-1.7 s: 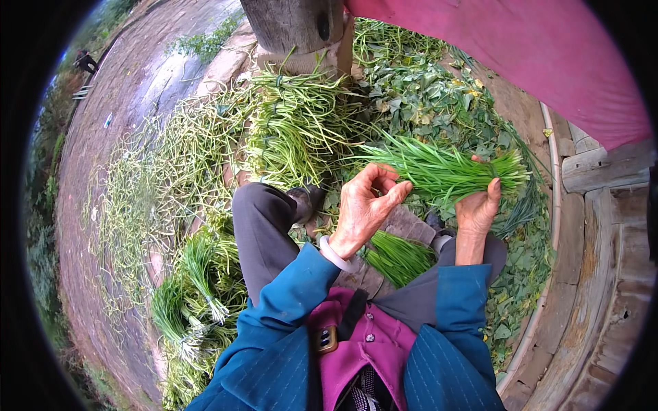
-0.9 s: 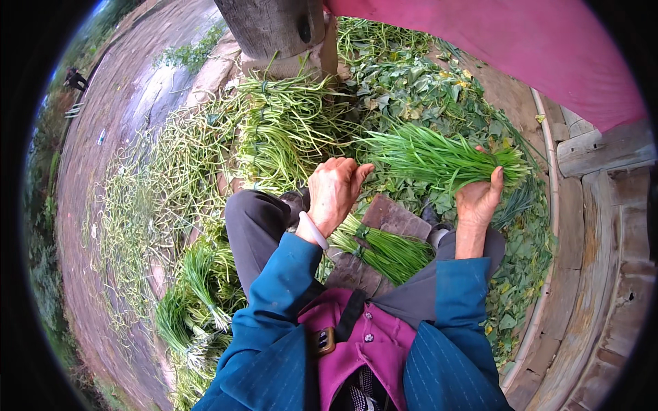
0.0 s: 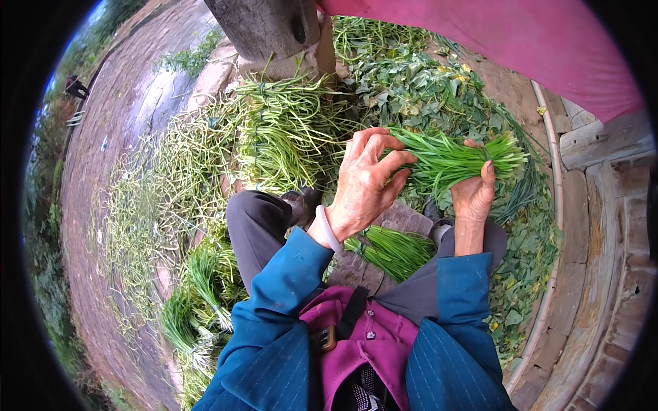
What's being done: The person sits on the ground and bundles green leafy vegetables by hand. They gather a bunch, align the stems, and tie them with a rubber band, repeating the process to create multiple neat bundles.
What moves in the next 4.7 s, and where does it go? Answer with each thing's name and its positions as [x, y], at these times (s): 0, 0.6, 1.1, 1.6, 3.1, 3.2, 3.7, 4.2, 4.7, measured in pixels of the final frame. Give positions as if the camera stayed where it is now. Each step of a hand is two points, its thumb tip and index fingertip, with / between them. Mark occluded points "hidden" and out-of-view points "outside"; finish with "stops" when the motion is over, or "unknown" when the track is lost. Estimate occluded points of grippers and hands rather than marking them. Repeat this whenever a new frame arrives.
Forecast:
tied bundle of green chives: [449, 159] [448, 161] [446, 162] [444, 162] [451, 161] [451, 161] [449, 159] [437, 161] [435, 161]
left hand: [401, 174]/[411, 159] [401, 179]/[412, 164] [400, 178]/[408, 168] [396, 175]/[404, 167] [410, 209]/[424, 190] [415, 215]/[428, 197] [392, 220]/[384, 208] [414, 196]/[417, 178] [410, 179]/[408, 164]
right hand: [490, 163]/[469, 141] [486, 162]/[466, 140] [485, 161]/[464, 140] [483, 161]/[461, 140] [501, 170]/[484, 140] [503, 170]/[486, 140] [499, 172]/[481, 139] [485, 170]/[468, 138] [482, 169]/[459, 139]

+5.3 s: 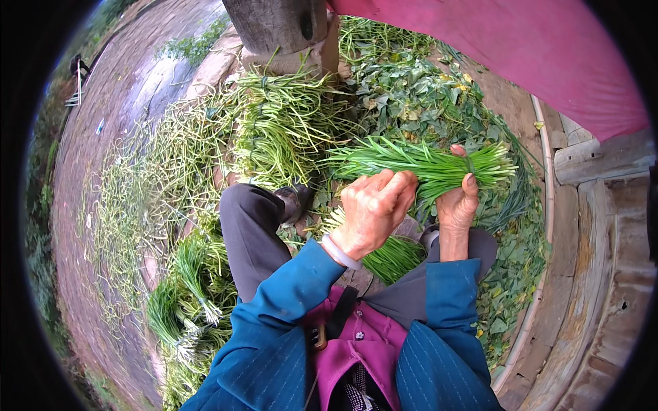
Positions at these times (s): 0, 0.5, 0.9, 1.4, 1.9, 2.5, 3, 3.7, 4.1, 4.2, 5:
tied bundle of green chives: [430, 167] [430, 169] [430, 169] [429, 170] [427, 172] [448, 165] [454, 166] [453, 172] stops
left hand: [409, 185]/[410, 179] [405, 193]/[406, 189] [404, 199]/[411, 195] [405, 196]/[410, 190] [400, 168]/[397, 165] [325, 151]/[327, 134] [341, 134]/[326, 138] [409, 193]/[419, 181] [408, 182]/[405, 169] [407, 182]/[403, 167] [404, 183]/[402, 180]
right hand: [472, 176]/[454, 148] [470, 176]/[454, 147] [471, 176]/[455, 147] [468, 176]/[454, 147] [467, 176]/[453, 151] [503, 177]/[483, 154] [507, 182]/[487, 155] [507, 182]/[485, 158] [506, 182]/[483, 157] [506, 182]/[483, 157] [501, 180]/[478, 155]

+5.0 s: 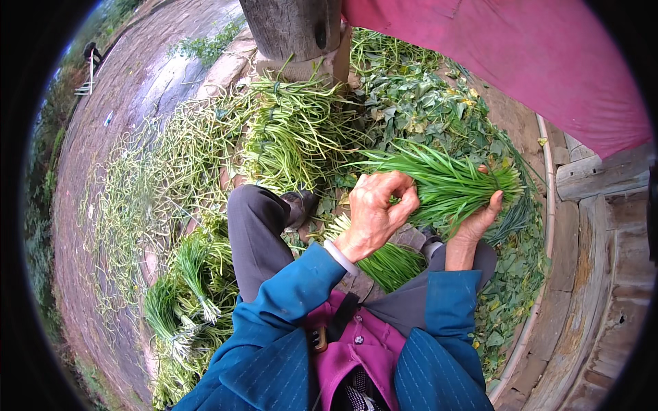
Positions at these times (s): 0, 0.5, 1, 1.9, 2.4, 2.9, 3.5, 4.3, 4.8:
tied bundle of green chives: [452, 184] [448, 186] [456, 185] [455, 187] [455, 187] [454, 187] [457, 187] [462, 179] [433, 179]
left hand: [408, 192]/[407, 189] [387, 175]/[384, 174] [340, 155]/[329, 151] [397, 185]/[399, 177] [406, 182]/[405, 174] [406, 188]/[406, 182] [374, 177]/[373, 174] [357, 181]/[364, 156] [336, 153]/[337, 136]
right hand: [502, 192]/[480, 167] [495, 192]/[477, 172] [506, 194]/[487, 172] [506, 194]/[485, 171] [506, 194]/[484, 171] [506, 195]/[484, 171] [509, 195]/[490, 172] [513, 190]/[496, 173] [460, 176]/[467, 158]

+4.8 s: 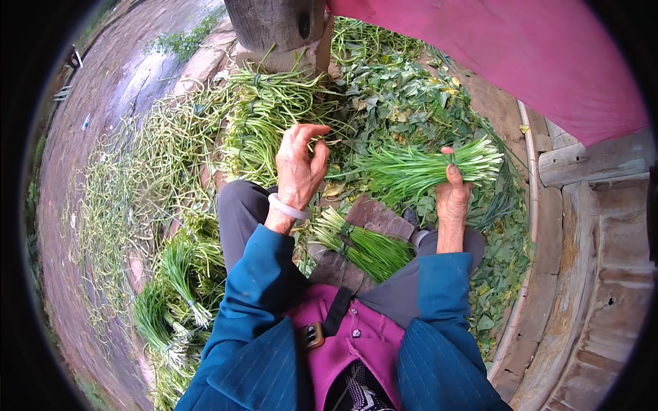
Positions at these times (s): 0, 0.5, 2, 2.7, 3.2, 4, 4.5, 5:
tied bundle of green chives: [423, 170] [382, 177] [368, 202] [371, 200] [373, 201] [389, 196] stops
left hand: [324, 146]/[325, 129] [384, 207]/[365, 152] [348, 197]/[344, 176] [349, 182]/[342, 176] [328, 167]/[328, 166] [361, 174]/[360, 160] [360, 180]/[358, 170] [356, 185]/[353, 181]
right hand: [451, 167]/[456, 148] [370, 173]/[376, 151] [355, 205]/[355, 180] [356, 204]/[368, 177] [359, 206]/[367, 180] [374, 195]/[388, 175] stops

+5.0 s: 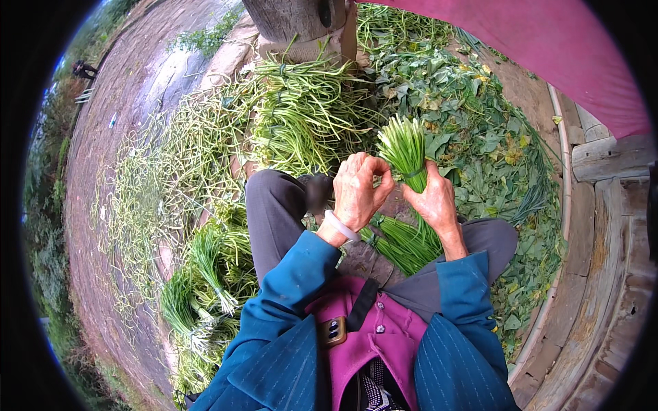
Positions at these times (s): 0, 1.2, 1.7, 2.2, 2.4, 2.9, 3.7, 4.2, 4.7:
tied bundle of green chives: [417, 185] [427, 188] [424, 188] [420, 189] [421, 190] [423, 188] [419, 202] [419, 204] [417, 207]
left hand: [385, 174]/[381, 170] [393, 155]/[392, 143] [407, 164]/[403, 156] [400, 167]/[395, 152] [401, 171]/[399, 151] [412, 187]/[409, 171] [399, 169]/[400, 166] [408, 180]/[403, 167] [400, 177]/[401, 174]
right hand: [404, 184]/[419, 161] [416, 188]/[415, 163] [408, 191]/[412, 165] [406, 193]/[408, 166] [405, 190]/[409, 162] [406, 196]/[405, 172] [420, 213]/[399, 187] [415, 218]/[398, 194] [413, 222]/[396, 191]

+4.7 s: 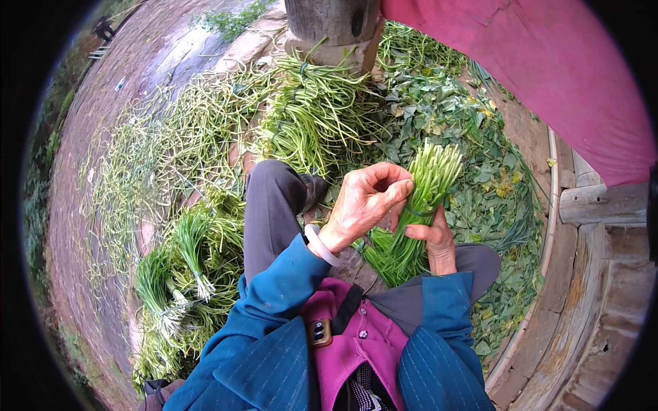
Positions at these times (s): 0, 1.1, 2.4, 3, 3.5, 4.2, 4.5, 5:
tied bundle of green chives: [415, 218] [418, 216] [426, 209] [418, 196] [383, 205] [401, 211] stops
left hand: [407, 187]/[407, 185] [400, 176]/[400, 174] [397, 163]/[392, 159] [405, 222]/[392, 175] [382, 190]/[379, 181] [396, 212]/[382, 190] [387, 188]/[379, 177] [402, 184]/[391, 168]
right hand: [411, 231]/[397, 201] [415, 228]/[398, 194] [421, 220]/[406, 190] [405, 196]/[424, 172] [400, 211]/[447, 159] [390, 218]/[384, 189] [396, 212]/[389, 188] [395, 210]/[392, 185]

